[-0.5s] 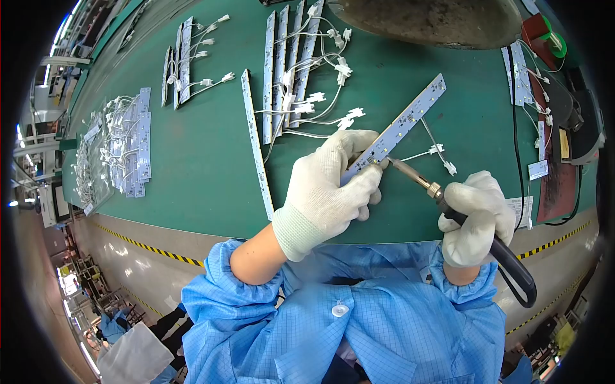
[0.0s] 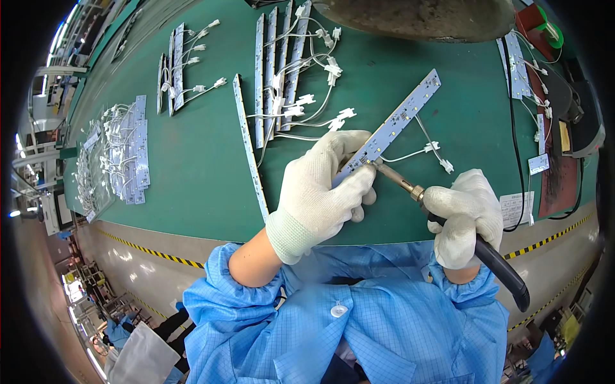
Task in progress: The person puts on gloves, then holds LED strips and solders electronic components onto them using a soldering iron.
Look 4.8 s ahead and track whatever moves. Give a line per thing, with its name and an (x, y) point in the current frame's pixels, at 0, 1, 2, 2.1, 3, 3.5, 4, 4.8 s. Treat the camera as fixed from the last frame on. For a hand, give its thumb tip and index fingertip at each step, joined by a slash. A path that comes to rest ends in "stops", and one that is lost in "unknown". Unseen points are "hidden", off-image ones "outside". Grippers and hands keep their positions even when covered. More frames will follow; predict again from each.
white LED strip with wires: (386, 132) (369, 173) (365, 169) (365, 168) (357, 166) (350, 189) (348, 206) (348, 205)
soldering iron with black handle: (446, 217) (475, 202) (450, 216) (454, 215) (450, 215) (480, 197) (472, 211) (465, 215)
left hand: (367, 167)/(368, 147) (376, 172)/(370, 147) (373, 166)/(367, 155) (373, 166)/(366, 154) (369, 166)/(361, 151) (375, 192)/(354, 158) (388, 166)/(387, 144) (385, 166)/(386, 145)
right hand: (451, 223)/(430, 203) (486, 214)/(471, 185) (431, 230)/(428, 202) (456, 235)/(437, 212) (459, 234)/(434, 198) (497, 206)/(470, 186) (490, 224)/(453, 192) (481, 236)/(445, 196)

